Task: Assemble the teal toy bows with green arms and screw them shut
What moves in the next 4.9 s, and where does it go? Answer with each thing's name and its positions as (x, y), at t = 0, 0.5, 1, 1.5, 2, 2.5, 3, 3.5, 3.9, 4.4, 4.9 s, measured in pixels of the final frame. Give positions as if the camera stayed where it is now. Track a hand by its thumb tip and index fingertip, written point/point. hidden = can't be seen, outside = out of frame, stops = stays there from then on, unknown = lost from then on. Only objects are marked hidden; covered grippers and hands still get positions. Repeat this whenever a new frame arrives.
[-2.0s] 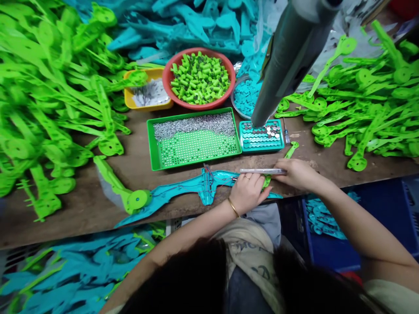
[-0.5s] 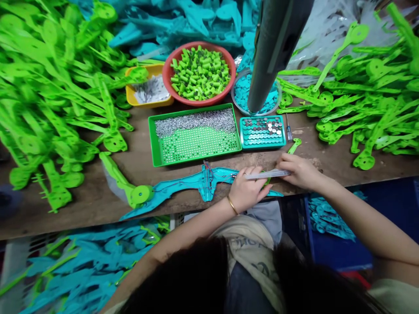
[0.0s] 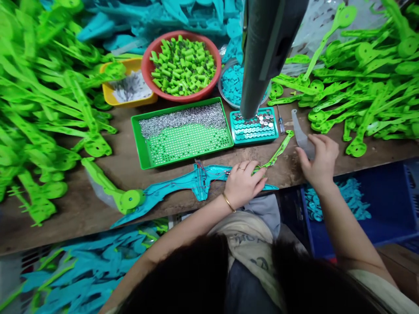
right hand: (295, 150)/(301, 142) (275, 164)/(272, 164) (275, 164)/(271, 163) (276, 166)/(270, 164) (275, 166)/(272, 164) (274, 165)/(272, 165) (275, 165)/(274, 167) (273, 163)/(271, 164) (272, 171)/(269, 162) (273, 165)/(272, 165) (273, 172)/(269, 165)

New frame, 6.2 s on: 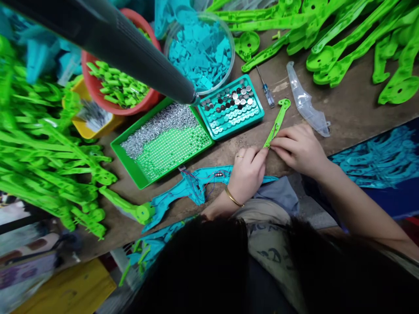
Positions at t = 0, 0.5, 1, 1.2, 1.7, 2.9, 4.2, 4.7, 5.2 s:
right hand: (273, 146)/(269, 145) (276, 140)/(271, 140) (273, 144)/(273, 145) (272, 144)/(272, 145) (271, 145)/(272, 145) (269, 155)/(267, 153) stops

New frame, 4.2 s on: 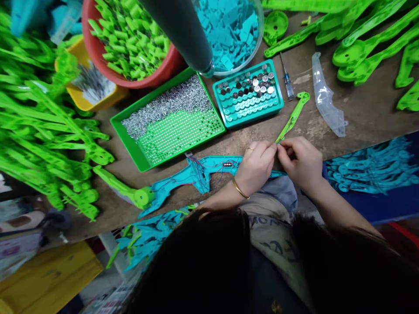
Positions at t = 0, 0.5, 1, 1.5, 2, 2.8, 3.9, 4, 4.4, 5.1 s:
clear plastic blade: (325, 99) (325, 99) (325, 99) (325, 99) (325, 99) (325, 99) (325, 99) (325, 99) (328, 91) (330, 125)
left hand: (276, 152)/(278, 148) (275, 152)/(277, 148) (276, 152)/(277, 149) (275, 152)/(277, 149) (275, 152)/(277, 148) (275, 151)/(277, 150) (271, 152)/(281, 138) (271, 152)/(282, 137) (273, 151)/(284, 135) (266, 161)/(266, 151)
right hand: (280, 146)/(279, 148) (280, 148)/(279, 145) (280, 147)/(280, 147) (280, 149)/(277, 147) (279, 149)/(275, 150) (279, 148)/(274, 148) (291, 132)/(286, 132) (291, 132)/(286, 132) (306, 126)/(309, 110) (310, 142)/(318, 136)

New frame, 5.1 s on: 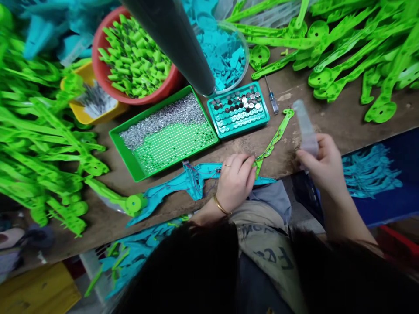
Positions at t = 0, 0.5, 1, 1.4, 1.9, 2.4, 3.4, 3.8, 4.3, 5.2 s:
clear plastic blade: (307, 135) (260, 153) (254, 154) (311, 131) (282, 145) (277, 145) (279, 155) (281, 151) (284, 143) (276, 147)
green arm half with hollow channel: (271, 147) (273, 142) (273, 142) (270, 147) (271, 145) (269, 145) (272, 152) (274, 148) (279, 142) (272, 142)
green arm cover with round hub: (282, 41) (282, 41) (282, 41) (282, 41) (282, 41) (282, 41) (286, 39) (306, 89) (299, 151) (280, 143)
left hand: (256, 168)/(256, 158) (256, 167)/(258, 161) (257, 173)/(253, 163) (268, 186)/(254, 162) (269, 188)/(254, 162) (266, 186)/(265, 164) (266, 198)/(265, 166) (280, 163)/(275, 151) (273, 178)/(263, 175) (248, 186)/(238, 167)
right hand: (294, 150)/(300, 144) (265, 158)/(264, 158) (261, 159)/(264, 160) (297, 143)/(295, 137) (271, 151)/(275, 150) (267, 147)/(286, 155) (317, 41)/(318, 31) (303, 153)/(317, 136) (265, 189)/(264, 163) (252, 182)/(243, 160)

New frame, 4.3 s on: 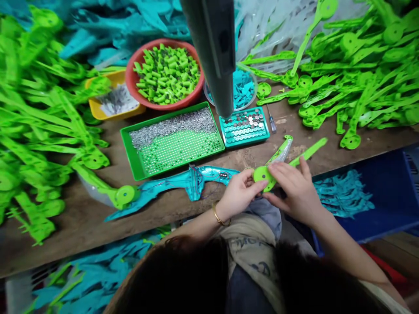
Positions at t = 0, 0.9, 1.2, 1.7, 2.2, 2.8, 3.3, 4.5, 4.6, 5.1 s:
teal toy bow body: (194, 181) (193, 182) (192, 182) (195, 180) (197, 176) (192, 174) (190, 174) (194, 171) (193, 174) (202, 177)
clear plastic blade: (283, 154) (276, 157) (274, 158) (275, 166) (281, 165) hidden hidden hidden (297, 167) (290, 168)
green arm half with hollow channel: (278, 154) (272, 154) (270, 155) (271, 162) (281, 158) (289, 157) (292, 163) (301, 165) (292, 162) (286, 164)
green arm cover with round hub: (293, 163) (276, 157) (274, 157) (271, 165) (281, 159) (292, 157) (294, 163) (301, 163) (291, 160) (285, 161)
left hand: (274, 181)/(264, 181) (248, 193)/(239, 175) (257, 198)/(255, 179) (253, 193)/(257, 180) (272, 180)/(266, 168) (274, 175)/(267, 174) (265, 179)/(262, 179) (266, 186)/(258, 180) (266, 186)/(258, 181) (274, 188)/(262, 179)
right hand: (265, 194)/(266, 169) (251, 189)/(244, 169) (252, 189)/(244, 165) (282, 145)/(288, 133) (290, 145)/(298, 132) (274, 157)/(279, 159) (262, 176)/(265, 172) (253, 192)/(256, 187) (275, 182)/(271, 169) unknown

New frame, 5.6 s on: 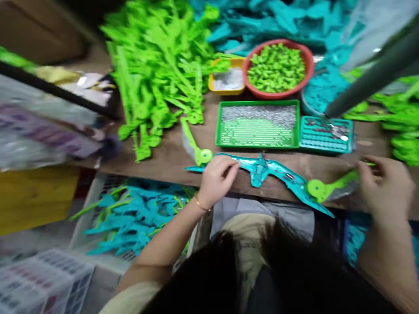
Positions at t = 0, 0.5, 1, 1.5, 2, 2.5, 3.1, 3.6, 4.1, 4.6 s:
teal toy bow body: (259, 169) (266, 165) (264, 165) (266, 167) (270, 163) (270, 162) (270, 162) (271, 162) (271, 162) (274, 165)
clear plastic blade: (345, 190) (357, 184) stops
green arm half with hollow channel: (340, 184) (354, 178) stops
green arm cover with round hub: (339, 182) (353, 177) stops
left hand: (242, 163)/(243, 165) (270, 194)/(273, 171) (267, 186)/(270, 175) (259, 175)/(259, 167) (280, 167)/(282, 166) (276, 167)/(277, 171) (276, 168)/(278, 171) (277, 169)/(279, 171) (277, 168)/(279, 170) (277, 167)/(278, 163)
right hand: (357, 163)/(361, 163) (292, 163)/(286, 159) (276, 158)/(272, 156) (294, 155)/(290, 150) (294, 159)/(291, 154) (280, 162)/(273, 157) (281, 162)/(276, 161) (281, 163)/(276, 162) (281, 163)/(275, 162) (278, 162)/(278, 156)

